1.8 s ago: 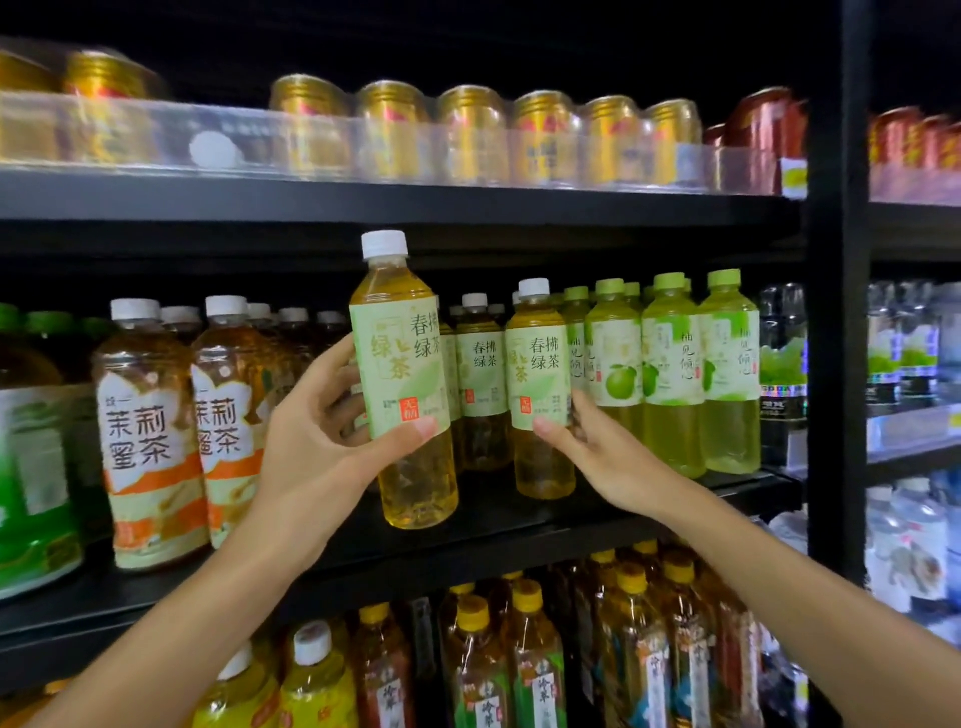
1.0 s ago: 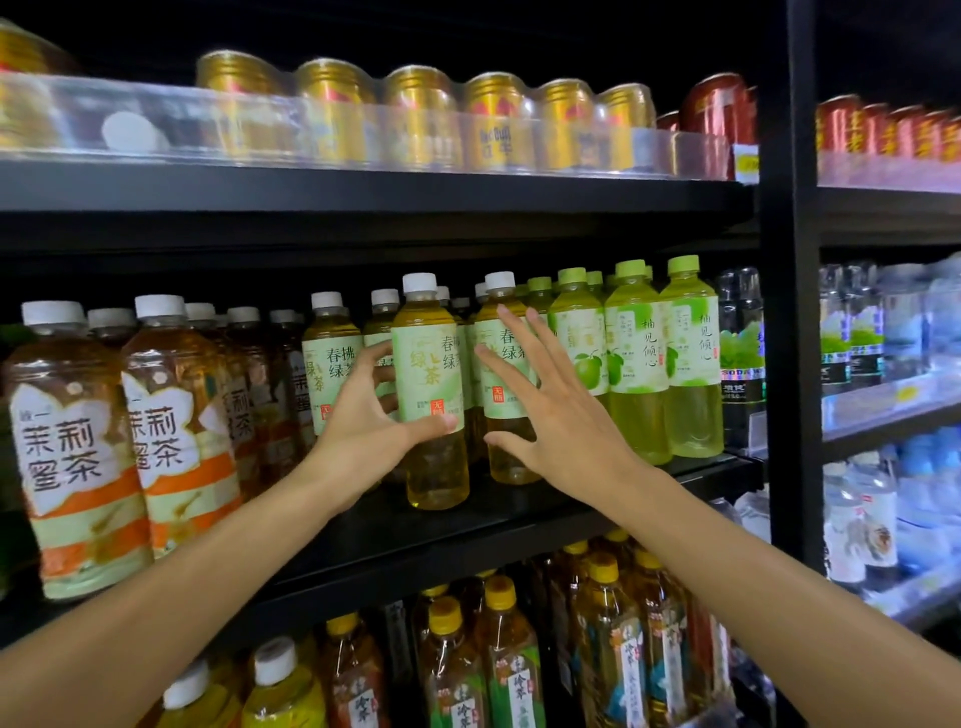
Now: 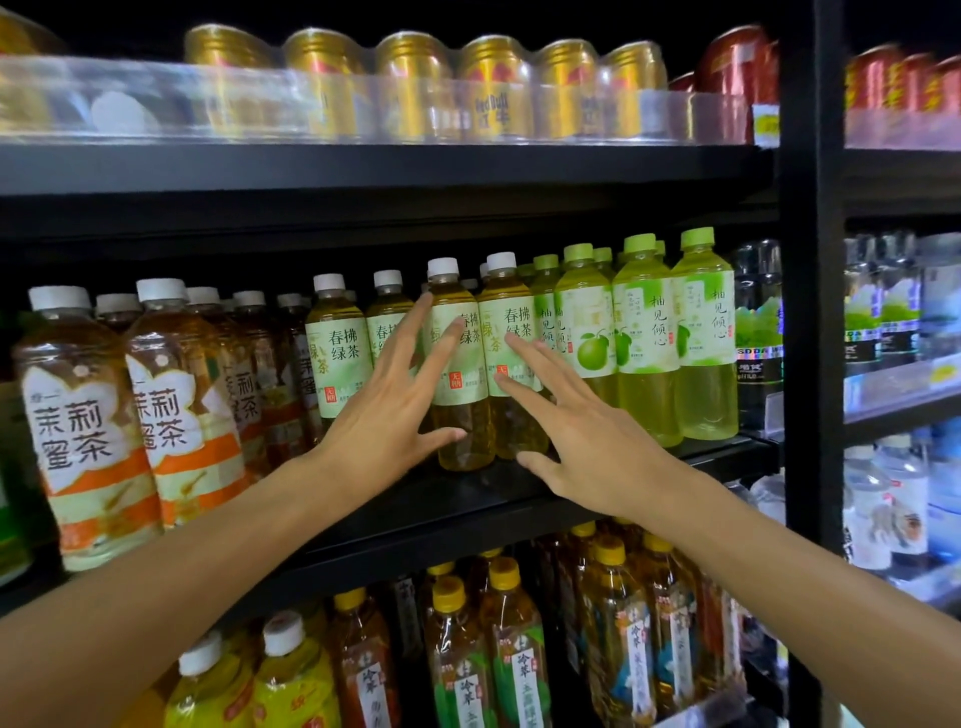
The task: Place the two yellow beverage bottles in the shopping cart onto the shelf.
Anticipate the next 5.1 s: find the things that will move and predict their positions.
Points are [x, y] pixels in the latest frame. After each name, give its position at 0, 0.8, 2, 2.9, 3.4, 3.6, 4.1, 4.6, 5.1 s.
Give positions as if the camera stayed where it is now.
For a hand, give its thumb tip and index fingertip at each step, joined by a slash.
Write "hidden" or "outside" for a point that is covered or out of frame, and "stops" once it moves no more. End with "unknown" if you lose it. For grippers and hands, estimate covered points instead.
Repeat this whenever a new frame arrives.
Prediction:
left hand: [470, 432]/[461, 312] [470, 438]/[457, 354] unknown
right hand: [514, 452]/[494, 363] [520, 455]/[501, 396] unknown

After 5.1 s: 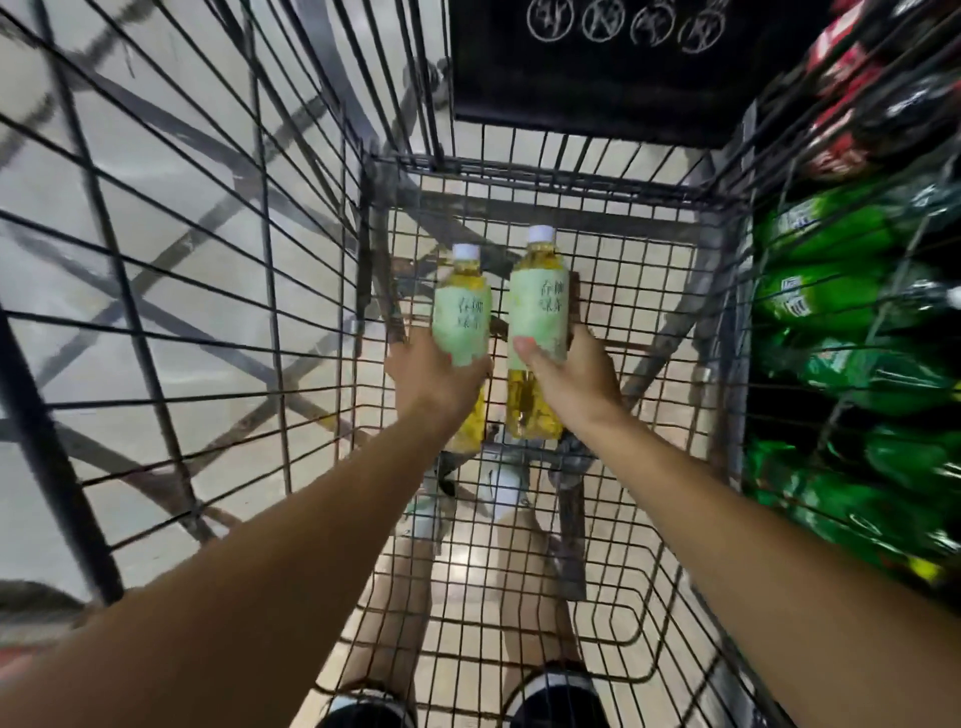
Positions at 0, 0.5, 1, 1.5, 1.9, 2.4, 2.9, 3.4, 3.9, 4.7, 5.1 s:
yellow tea bottle with pale green label: [463, 342] [476, 381] [477, 457] hidden hidden hidden hidden hidden hidden hidden hidden
yellow tea bottle with pale green label: [538, 333] [552, 414] [573, 486] hidden hidden hidden hidden hidden hidden hidden hidden
left hand: [505, 357]/[449, 347] [499, 392]/[469, 386] [515, 475]/[477, 449] unknown
right hand: [519, 337]/[539, 332] [519, 423]/[555, 414] [548, 499]/[568, 478] unknown

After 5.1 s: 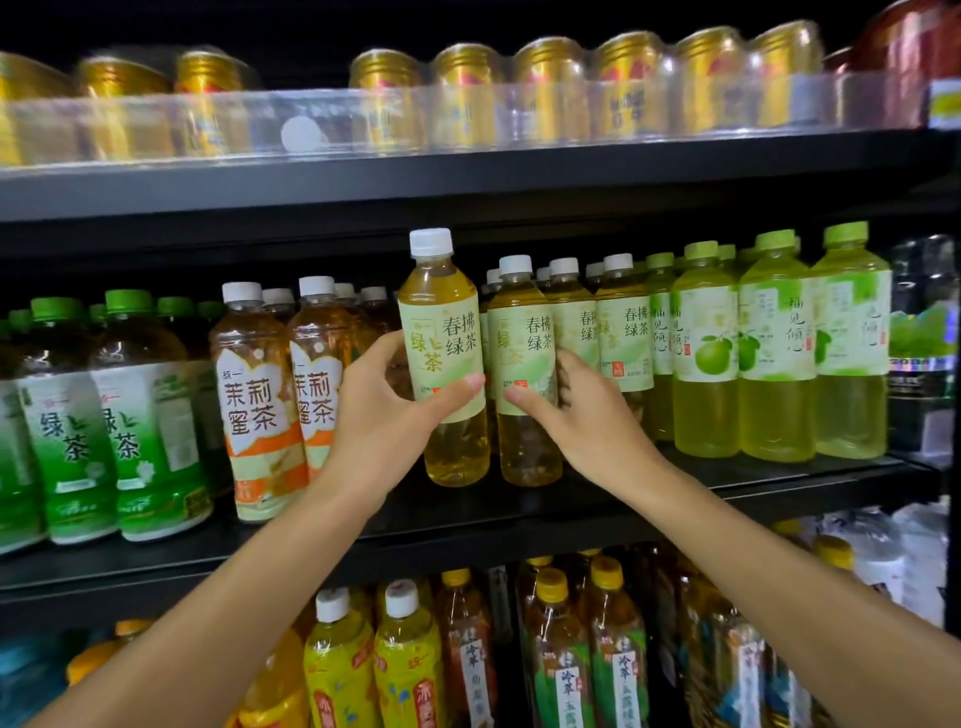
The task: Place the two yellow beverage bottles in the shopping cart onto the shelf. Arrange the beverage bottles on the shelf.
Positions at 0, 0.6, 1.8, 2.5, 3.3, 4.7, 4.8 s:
yellow tea bottle with pale green label: [446, 359] [455, 379] [458, 364] [458, 364] [458, 364] hidden hidden
left hand: [477, 379]/[440, 330] [480, 447]/[429, 335] [527, 440]/[517, 352] [527, 444]/[522, 367] [522, 457]/[511, 379] outside outside
right hand: [509, 392]/[521, 354] [524, 430]/[558, 322] [539, 430]/[561, 330] [552, 424]/[577, 335] [559, 431]/[580, 347] outside outside

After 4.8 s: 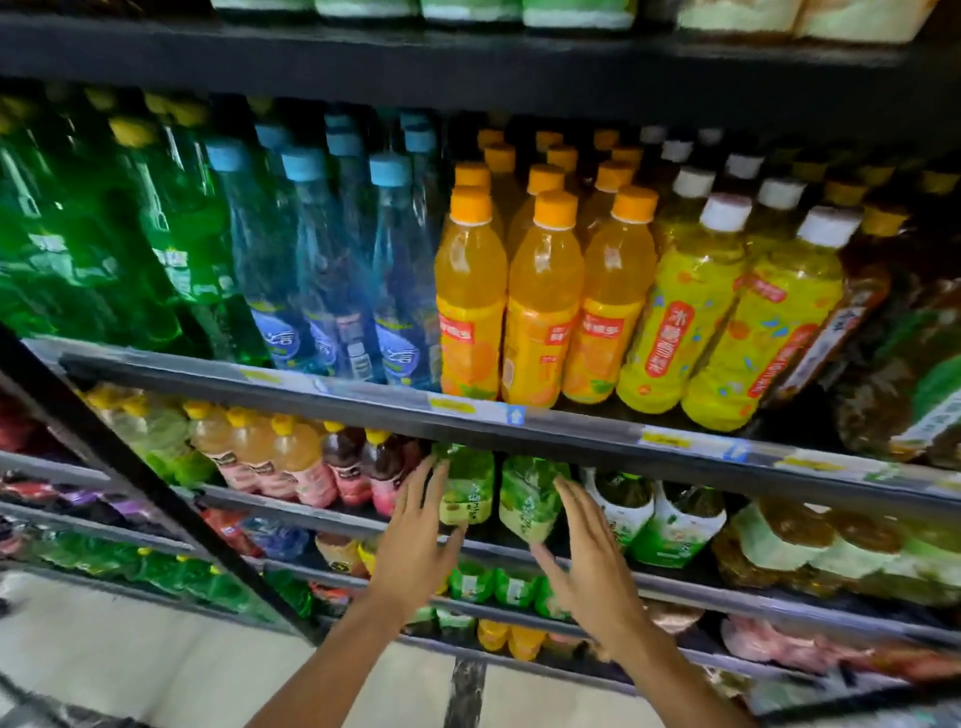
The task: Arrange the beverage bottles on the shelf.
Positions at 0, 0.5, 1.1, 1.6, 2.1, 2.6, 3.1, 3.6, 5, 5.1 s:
left hand: [463, 525]/[444, 467] [462, 477]/[447, 444] [447, 484]/[446, 445] [465, 481]/[436, 451] [479, 484]/[436, 444] [474, 482]/[435, 450] [550, 593]/[529, 517] [643, 577]/[651, 508] [836, 547]/[774, 489] [831, 545]/[770, 492]
right hand: [531, 538]/[558, 478] [513, 497]/[554, 466] [517, 502]/[547, 457] [510, 486]/[561, 472] [507, 483]/[554, 464] [509, 484]/[554, 465] [642, 578]/[678, 546] [699, 526]/[722, 493] [884, 551]/[917, 524] [886, 557]/[913, 533]

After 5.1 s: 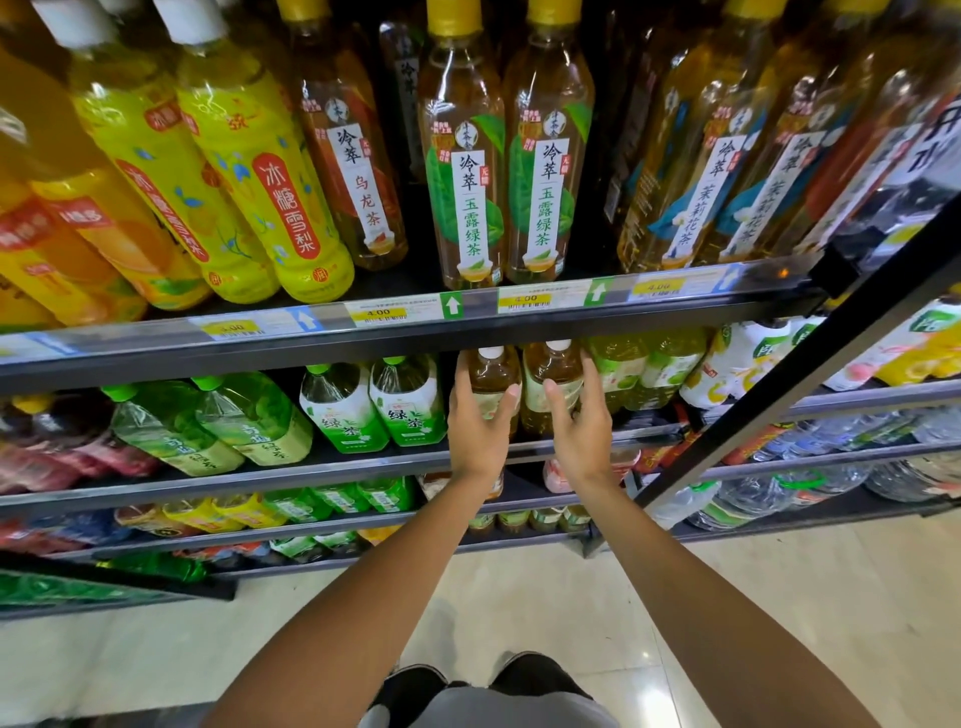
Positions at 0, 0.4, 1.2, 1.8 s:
left hand: [513, 384]/[465, 350] [524, 411]/[488, 362] [494, 454]/[494, 398] [472, 216]/[430, 37]
right hand: [553, 381]/[586, 352] [538, 414]/[579, 367] [551, 436]/[565, 383] [528, 153]/[603, 45]

